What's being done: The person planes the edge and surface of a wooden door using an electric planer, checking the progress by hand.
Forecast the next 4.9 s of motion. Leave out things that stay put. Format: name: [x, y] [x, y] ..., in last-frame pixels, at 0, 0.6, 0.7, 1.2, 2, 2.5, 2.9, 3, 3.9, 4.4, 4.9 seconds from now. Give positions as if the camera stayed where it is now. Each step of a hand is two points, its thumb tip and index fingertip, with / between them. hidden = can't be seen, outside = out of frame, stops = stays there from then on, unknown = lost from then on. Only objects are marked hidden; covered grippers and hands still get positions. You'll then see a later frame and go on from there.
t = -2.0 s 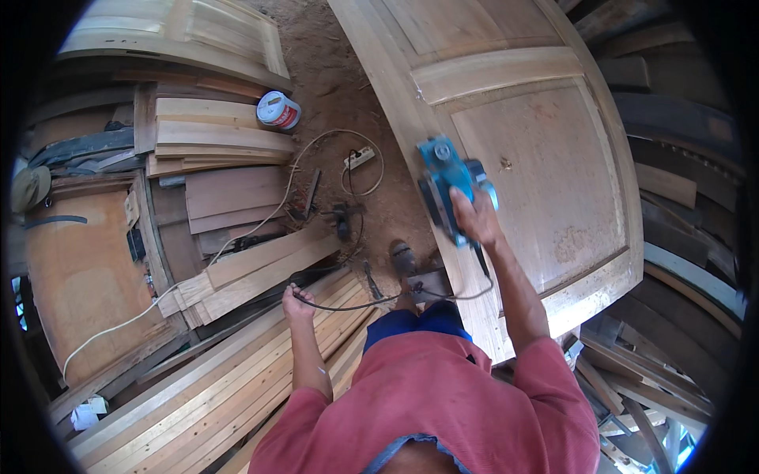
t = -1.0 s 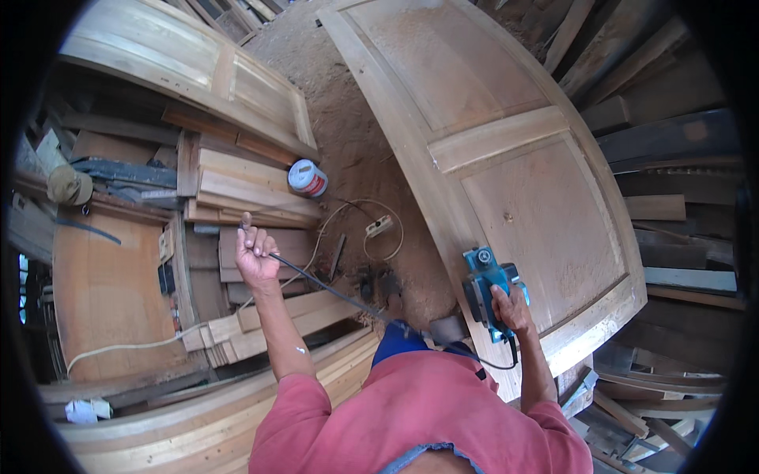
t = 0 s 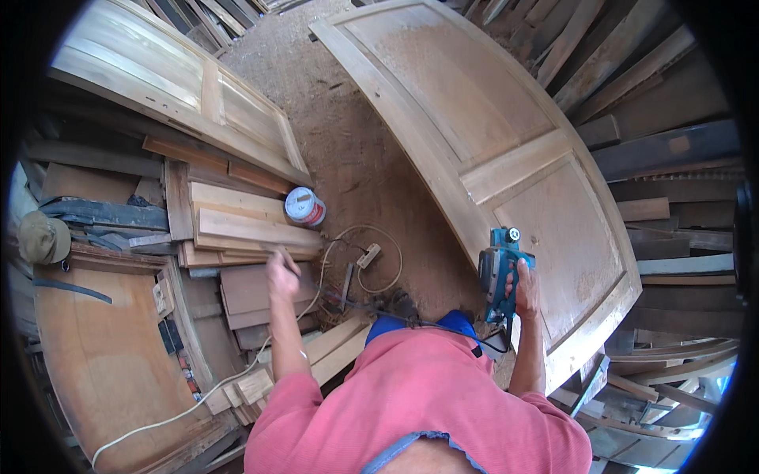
teal electric planer: [503, 273] [494, 207] [486, 187] [499, 168] [450, 129] [400, 102] [403, 103] [400, 103] [394, 94] [357, 69] [318, 50]
black power cord: [397, 316] [454, 280] [421, 264] [445, 240] [393, 181] [395, 142] [400, 141] [396, 139] hidden hidden [281, 51]
left hand: [277, 249]/[282, 251] [304, 237]/[306, 240] [303, 224]/[302, 225] [393, 211]/[383, 206] [345, 157]/[344, 156] [263, 179]/[264, 182] [285, 188]/[284, 191] [292, 162]/[292, 169] [337, 52]/[333, 43] [341, 36]/[345, 38] [344, 32]/[348, 36]
right hand: [523, 257]/[511, 266] [515, 188]/[504, 199] [506, 170]/[496, 179] [516, 150]/[507, 159] [465, 112]/[459, 125] [416, 80]/[412, 94] [419, 81]/[414, 94] [417, 82]/[411, 95] [415, 81]/[405, 92] [375, 64]/[367, 69] [319, 48]/[321, 57]

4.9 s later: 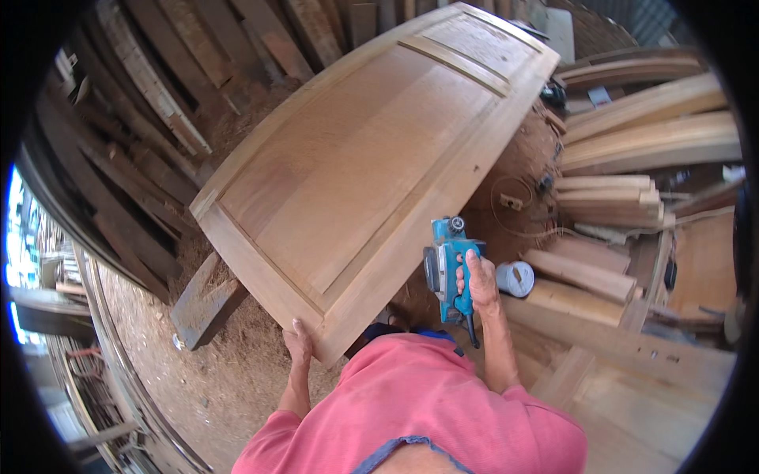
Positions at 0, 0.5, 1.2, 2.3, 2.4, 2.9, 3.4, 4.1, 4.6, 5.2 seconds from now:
teal electric planer: [452, 270] [469, 329] [378, 336] outside outside outside outside [372, 470] [345, 397] [320, 349]
black power cord: [473, 338] [463, 392] [353, 399] [330, 433] [345, 433] [344, 407] [328, 437] [405, 423] [303, 405] [291, 403]
left hand: [297, 319]/[293, 318] [294, 313]/[291, 321] [294, 300]/[293, 297] [287, 262]/[288, 254] [308, 301]/[313, 293] [378, 366]/[373, 379] [406, 385]/[405, 390] [351, 397]/[365, 386] [278, 295]/[277, 280] [286, 276]/[284, 263]
right hand: [472, 249]/[459, 262] [486, 313]/[474, 319] [395, 337]/[386, 336] outside outside outside outside outside [354, 403]/[349, 397] [316, 355]/[316, 356]

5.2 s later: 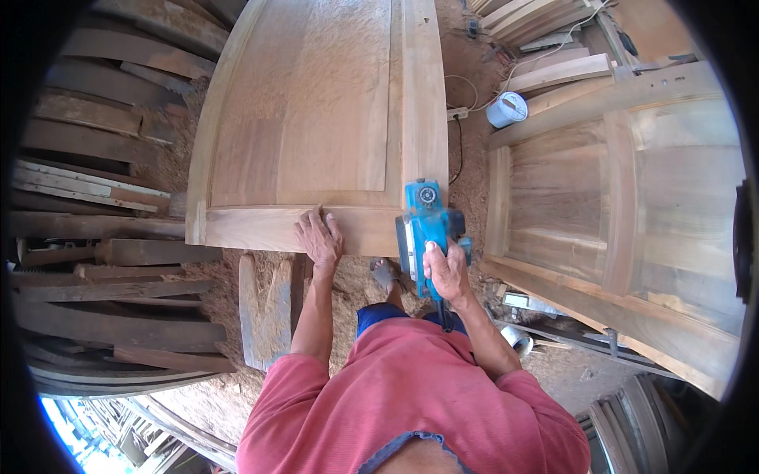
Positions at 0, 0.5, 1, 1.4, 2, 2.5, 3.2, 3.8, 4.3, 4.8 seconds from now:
teal electric planer: [428, 237] [417, 180] [419, 115] [421, 196] [421, 251] [417, 198] [417, 124] [415, 79] [414, 57] [413, 38]
black power cord: [445, 320] [438, 264] [443, 227] [439, 279] [428, 338] [430, 283] [436, 229] [447, 156] [443, 121] [444, 102]
left hand: [329, 216]/[318, 206] [332, 218]/[322, 206] [331, 220]/[320, 207] [330, 218]/[319, 205] [331, 220]/[319, 206] [332, 221]/[319, 208] [416, 256]/[402, 232] [478, 193]/[476, 178] [348, 136]/[326, 124] [342, 137]/[324, 128]
right hand: [432, 242]/[427, 252] [421, 164]/[419, 184] [422, 84]/[422, 106] [428, 185]/[426, 204] [423, 258]/[420, 265] [422, 184]/[419, 200] [421, 95]/[420, 113] [414, 52]/[414, 72] [411, 30]/[413, 51] [409, 12]/[410, 30]

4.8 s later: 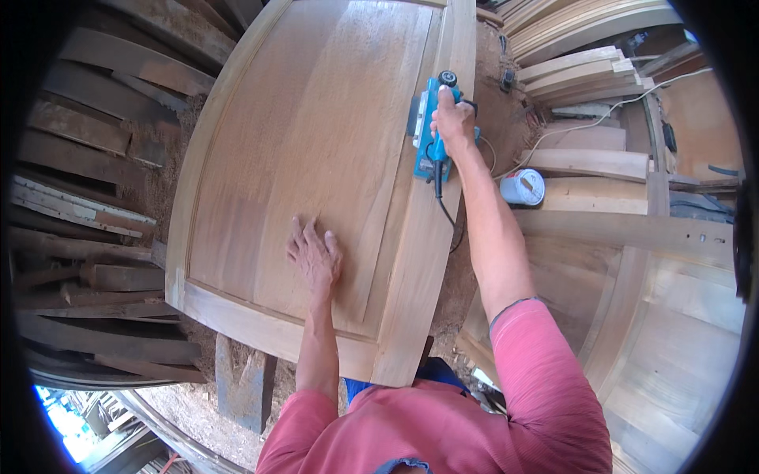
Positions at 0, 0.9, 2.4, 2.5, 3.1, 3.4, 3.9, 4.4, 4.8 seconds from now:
teal electric planer: [438, 124] [443, 85] [446, 39] [448, 38] [451, 19] [454, 14] [455, 3] [456, 30] [454, 54]
black power cord: [452, 223] [464, 160] [465, 103] [467, 99] [473, 73] [477, 68] [480, 52] [475, 77] [470, 109]
left hand: [329, 236]/[311, 220] [332, 240]/[314, 222] [303, 258]/[281, 249] [304, 258]/[282, 249] [305, 260]/[283, 257] [299, 243]/[276, 250] [323, 115]/[293, 116] unknown
right hand: [441, 86]/[435, 111] [451, 45]/[445, 65] [451, 12]/[448, 29] [453, 11]/[450, 28] outside/[456, 10] outside/[456, 4] outside [464, 14]/[461, 26] [461, 44]/[457, 59]

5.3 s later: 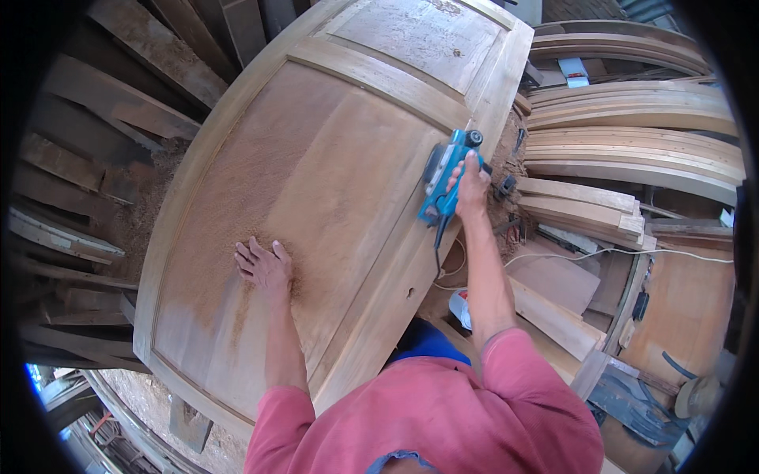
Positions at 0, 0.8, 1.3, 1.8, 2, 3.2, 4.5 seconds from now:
teal electric planer: [452, 175] [504, 236] [489, 211] [441, 200] [450, 181] [425, 239] [476, 112]
black power cord: [438, 258] [482, 311] [478, 287] [426, 282] [433, 262] [403, 320] [477, 178]
right hand: [475, 156]/[462, 169] [536, 219]/[520, 227] [514, 196]/[497, 205] [458, 187]/[443, 198] [467, 164]/[453, 176] [445, 224]/[431, 236] [497, 82]/[487, 96]

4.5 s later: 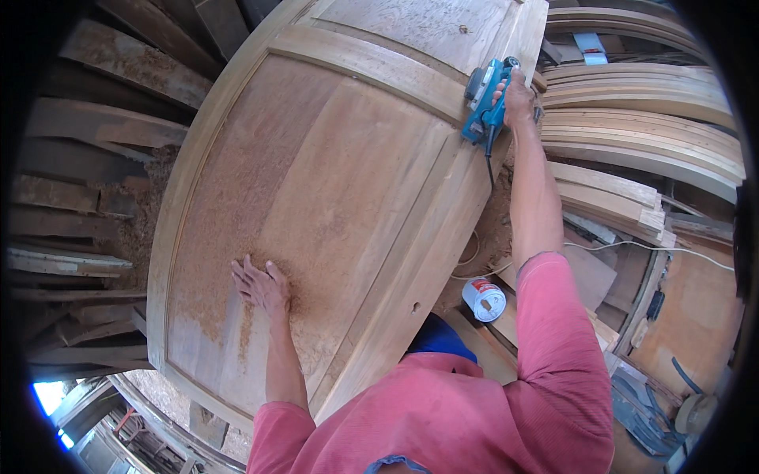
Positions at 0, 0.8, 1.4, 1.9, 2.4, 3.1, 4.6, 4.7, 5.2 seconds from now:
teal electric planer: [490, 101] [424, 264] [466, 170] [483, 118] [483, 124] [459, 199] [487, 142] [497, 118] [483, 188]
black power cord: [491, 175] [401, 351] [448, 259] [478, 200] [477, 195] [441, 285] [477, 207] [491, 182] [465, 260]
right hand: [513, 66]/[501, 82] [442, 253]/[428, 262] [491, 141]/[473, 159] [506, 85]/[493, 100] [509, 89]/[497, 107] [482, 175]/[467, 192] [509, 111]/[498, 130] [518, 88]/[507, 106] [506, 160]/[493, 177]

